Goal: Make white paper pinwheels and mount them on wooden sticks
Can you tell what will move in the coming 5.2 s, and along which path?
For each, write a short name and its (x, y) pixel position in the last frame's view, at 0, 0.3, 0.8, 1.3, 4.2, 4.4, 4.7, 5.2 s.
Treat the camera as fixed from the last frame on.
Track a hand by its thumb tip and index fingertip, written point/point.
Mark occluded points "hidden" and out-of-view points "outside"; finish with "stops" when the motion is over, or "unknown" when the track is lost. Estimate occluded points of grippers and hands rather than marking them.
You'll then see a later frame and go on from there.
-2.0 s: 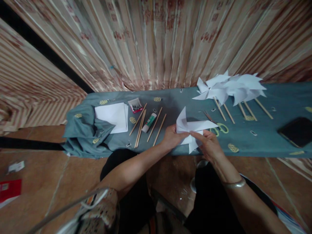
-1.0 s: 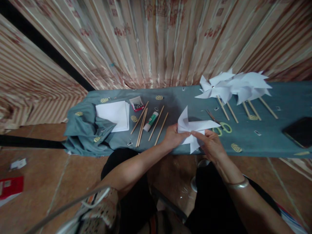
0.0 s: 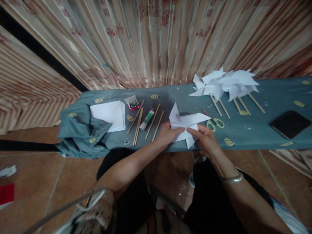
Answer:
white paper pinwheel: (186, 127) (184, 128) (185, 128) (181, 125) (126, 90) (129, 89) (136, 89) (150, 91)
left hand: (186, 129)/(183, 126) (185, 129)/(182, 126) (185, 129)/(181, 126) (180, 126)/(177, 124) (126, 90)/(126, 91) (130, 90)/(129, 90) (138, 91)/(136, 91) (153, 92)/(147, 92)

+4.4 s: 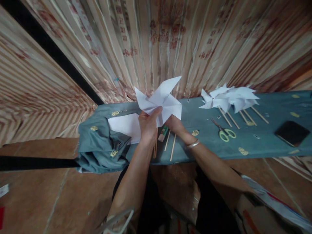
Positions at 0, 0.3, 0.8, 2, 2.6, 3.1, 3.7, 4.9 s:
white paper pinwheel: (161, 105) (167, 106) (177, 107) (188, 113) (198, 122) (205, 127) stops
small metal thumbtack: hidden hidden hidden (195, 132) (214, 130) (207, 130) stops
left hand: (164, 106)/(158, 105) (171, 107)/(165, 107) (182, 108)/(173, 107) (191, 115)/(184, 112) (199, 123)/(193, 121) (206, 129)/(202, 125) (207, 130)/(201, 127) (207, 131)/(202, 128)

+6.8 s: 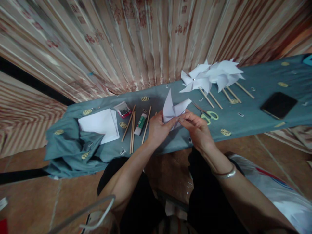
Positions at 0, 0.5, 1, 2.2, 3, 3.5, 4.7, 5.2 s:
white paper pinwheel: (176, 115) (176, 115) (175, 114) (179, 119) stops
right hand: (179, 118)/(178, 121) (179, 118)/(176, 120) (186, 115)/(188, 110) (181, 120)/(180, 117) (180, 121)/(180, 118) stops

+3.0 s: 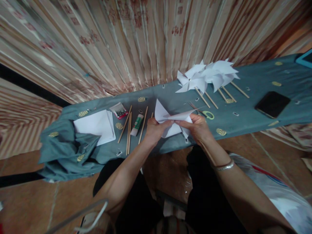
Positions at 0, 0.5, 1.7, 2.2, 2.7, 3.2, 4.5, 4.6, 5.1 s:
white paper pinwheel: (174, 120) (174, 121) (174, 122) (174, 121) (175, 121) (175, 121) (172, 121) (172, 120) (183, 120)
left hand: (175, 121)/(171, 118) (175, 122)/(172, 119) (175, 121)/(171, 119) (175, 121)/(171, 119) (176, 124)/(172, 119) (176, 123)/(172, 119) (173, 122)/(169, 120) (173, 122)/(169, 119) (150, 124)/(152, 122)
right hand: (175, 122)/(176, 119) (175, 123)/(176, 119) (174, 123)/(176, 120) (174, 123)/(175, 121) (175, 122)/(175, 120) (175, 122)/(174, 120) (172, 123)/(172, 119) (173, 122)/(173, 119) (183, 121)/(184, 117)

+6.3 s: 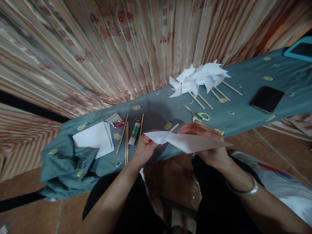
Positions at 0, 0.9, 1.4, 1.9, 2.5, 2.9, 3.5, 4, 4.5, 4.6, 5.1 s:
white paper pinwheel: (181, 140) (180, 139) (177, 132) (176, 133) (176, 133) (175, 131) (176, 127) (175, 128) (174, 131) (173, 131) (169, 130)
wooden stick: (167, 133) (168, 136) hidden hidden hidden hidden (161, 138) (161, 139) (160, 143) (160, 144) (155, 143)
left hand: (166, 138)/(164, 138) (167, 139)/(165, 138) (165, 139)/(168, 138) (163, 138)/(167, 139) (165, 140)/(168, 137) (164, 140)/(167, 138) (156, 142)/(160, 142) (157, 143)/(160, 149) (158, 148)/(160, 155) (156, 148)/(159, 156) (151, 148)/(155, 153)
right hand: (186, 143)/(179, 136) (184, 139)/(180, 135) (181, 132)/(180, 133) (178, 132)/(177, 126) (177, 132)/(177, 131) (174, 133)/(175, 129) (176, 128)/(176, 125) (175, 128)/(174, 125) (174, 131)/(174, 128) (173, 132)/(173, 129) (167, 133)/(168, 126)

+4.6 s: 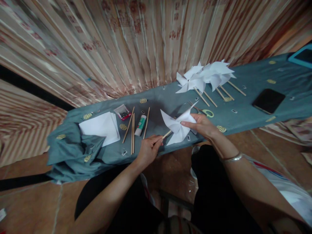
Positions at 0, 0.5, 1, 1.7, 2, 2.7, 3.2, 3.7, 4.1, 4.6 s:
white paper pinwheel: (180, 123) (176, 122) (172, 114) (165, 101) (162, 98) (167, 95) (161, 89) (163, 88) (167, 90) (168, 91)
wooden stick: (166, 135) (162, 134) (159, 131) (155, 130) (153, 127) (163, 122) (160, 117) (162, 116) (164, 118) (165, 118)
small metal thumbtack: hidden (176, 122) (172, 114) (165, 101) (162, 98) (167, 95) (161, 89) (163, 88) (167, 90) (168, 91)
left hand: (163, 138)/(164, 146) (158, 138)/(160, 143) (158, 134)/(160, 135) (158, 131)/(158, 127) (156, 128)/(155, 125) (165, 126)/(163, 121) (163, 121)/(160, 117) (164, 124)/(162, 121) (166, 126)/(163, 122) (167, 126)/(164, 122)
right hand: (180, 123)/(179, 121) (176, 123)/(175, 118) (180, 114)/(178, 112) (183, 106)/(183, 106) (181, 106)/(178, 110) (173, 116)/(173, 115) (156, 137)/(158, 140) (158, 137)/(160, 139) (173, 114)/(173, 112) (172, 113)/(175, 114)

